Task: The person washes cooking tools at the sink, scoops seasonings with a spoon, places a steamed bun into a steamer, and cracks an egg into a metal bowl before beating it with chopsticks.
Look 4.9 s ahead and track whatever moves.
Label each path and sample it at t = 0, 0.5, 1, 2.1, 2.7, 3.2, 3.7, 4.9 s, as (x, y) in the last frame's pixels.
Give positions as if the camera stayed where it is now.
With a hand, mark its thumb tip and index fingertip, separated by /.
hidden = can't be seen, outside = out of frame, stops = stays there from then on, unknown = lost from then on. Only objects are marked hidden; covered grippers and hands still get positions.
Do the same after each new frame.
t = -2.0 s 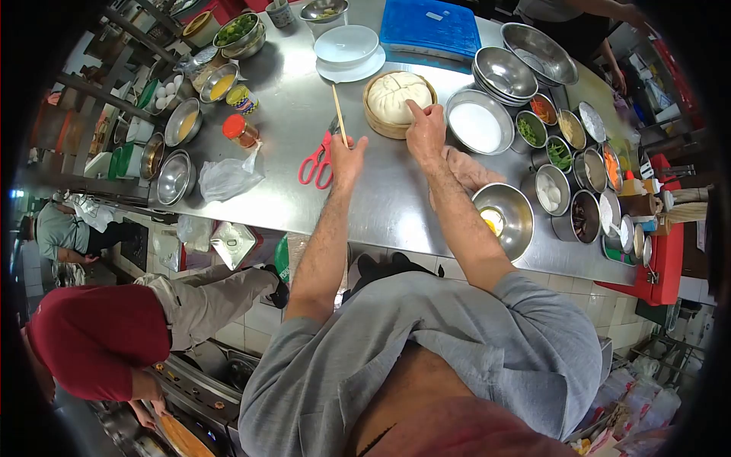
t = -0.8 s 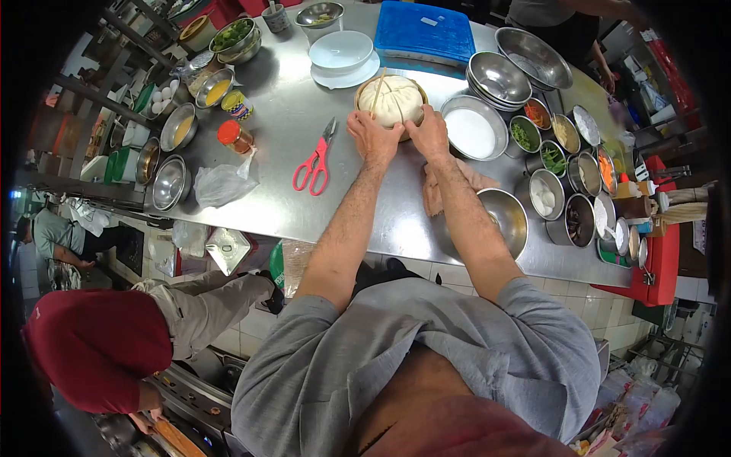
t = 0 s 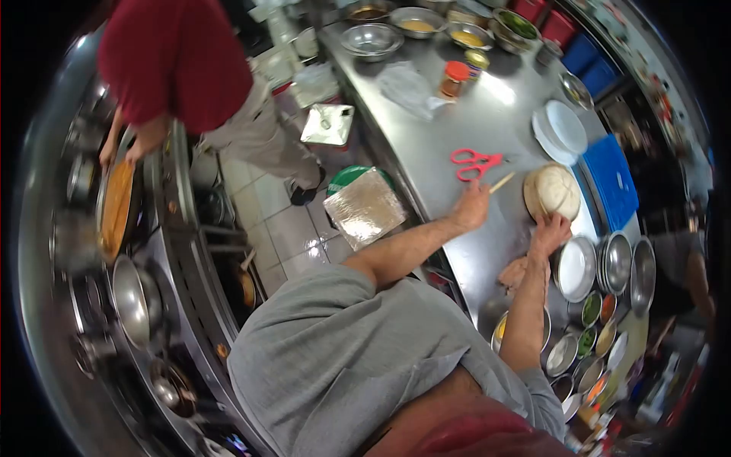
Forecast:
bamboo basket with large white bun: (552, 193) (555, 197) (513, 148) (142, 87) (133, 75) (141, 50) (138, 39) (111, 77)
wooden chopsticks: (493, 189) (489, 206) stops
domed steel steamer lid: hidden hidden hidden (96, 95) (96, 95) (101, 72) (110, 75) (91, 86)
left hand: (480, 204)/(483, 192) (454, 227)/(459, 206) (268, 207)/(262, 193) (71, 136)/(67, 141) (71, 97)/(69, 102) (88, 74)/(84, 78) (95, 70)/(90, 73) (68, 98)/(64, 101)
right hand: (541, 217)/(552, 213) (545, 213)/(555, 213) (512, 189)/(523, 184) (163, 80)/(155, 73) (149, 68)/(142, 63) (155, 44)/(149, 40) (146, 36)/(144, 32) (117, 71)/(114, 72)

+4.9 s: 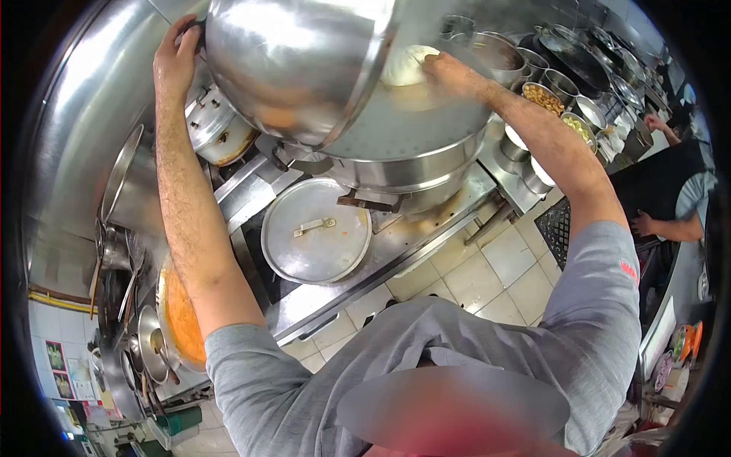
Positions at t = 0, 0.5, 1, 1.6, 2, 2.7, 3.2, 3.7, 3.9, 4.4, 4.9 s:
domed steel steamer lid: (299, 63) (352, 82) (411, 112) (359, 109) stops

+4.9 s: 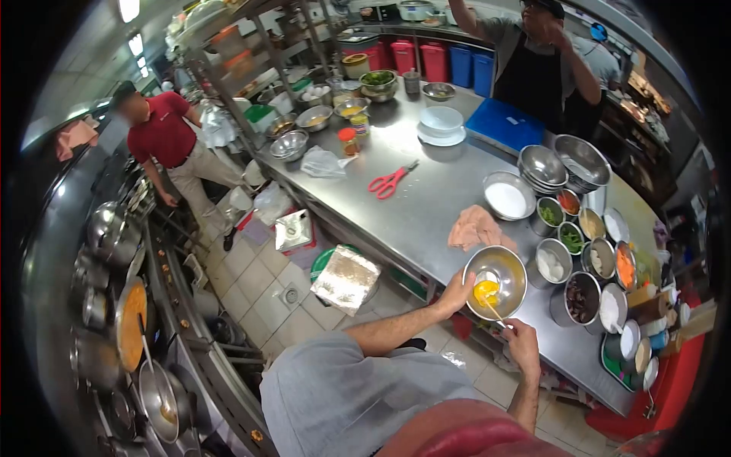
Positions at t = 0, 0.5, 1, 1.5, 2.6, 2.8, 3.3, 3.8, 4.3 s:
wooden chopsticks: (497, 315) (504, 276) (490, 255) (501, 289) (504, 315) (509, 309) (491, 327) (494, 327) (510, 310)
steel mixing bowl with egg: (493, 282) (485, 262) (489, 254) (493, 265) (490, 290) (490, 286) (487, 287) (485, 292) (486, 286)
left hand: (472, 272)/(476, 268) (464, 248)/(465, 248) (471, 234)/(471, 232) (472, 253)/(471, 251) (472, 277)/(471, 262) stops
right hand: (514, 328)/(513, 320) (514, 291)/(512, 283) (511, 271)/(510, 263) (513, 305)/(511, 295) (517, 334)/(516, 328) (509, 335)/(507, 329) (507, 339)/(505, 331) (503, 342)/(499, 334) (511, 334)/(508, 327)

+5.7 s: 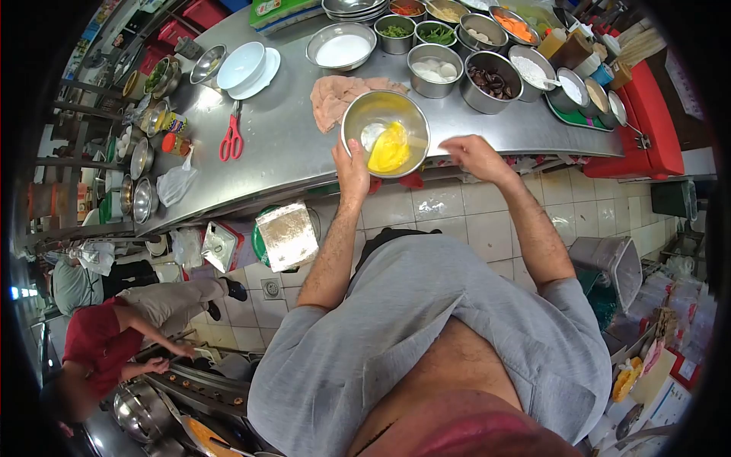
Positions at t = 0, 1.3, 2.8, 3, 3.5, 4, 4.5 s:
wooden chopsticks: (425, 145) hidden (413, 107) (413, 107) (413, 107) (413, 107) hidden
steel mixing bowl with egg: (385, 134) (380, 123) (384, 116) stops
white bowl on white plate: (247, 69) (247, 69) (247, 69) (247, 69) (304, 110) (439, 203) (556, 314)
left hand: (354, 139)/(347, 125) (345, 127)/(353, 121) (261, 111)/(262, 112) (248, 94)/(254, 91) (314, 91)/(318, 91) (325, 93)/(328, 88) (441, 128)/(444, 112)
right hand: (450, 152)/(444, 147) (459, 151)/(463, 136) (524, 197)/(527, 192) (532, 200)/(536, 194) (513, 285)/(520, 282) (466, 454)/outside outside

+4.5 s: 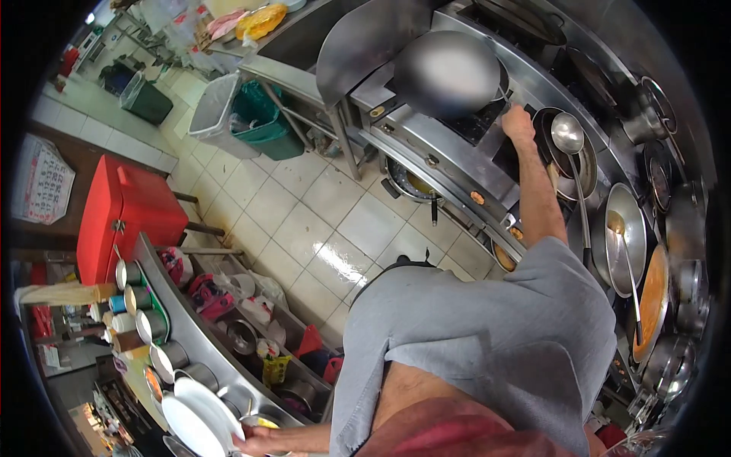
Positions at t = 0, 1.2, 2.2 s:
white bowl on white plate: (199, 420) (333, 111) (357, 97)
metal serving spoon: (506, 101) (473, 101) (466, 92)
left hand: (233, 431)/(226, 429) (313, 142)/(306, 132) (333, 125)/(327, 115)
right hand: (508, 113)/(512, 105) (483, 111)/(479, 110) (496, 121)/(490, 118)

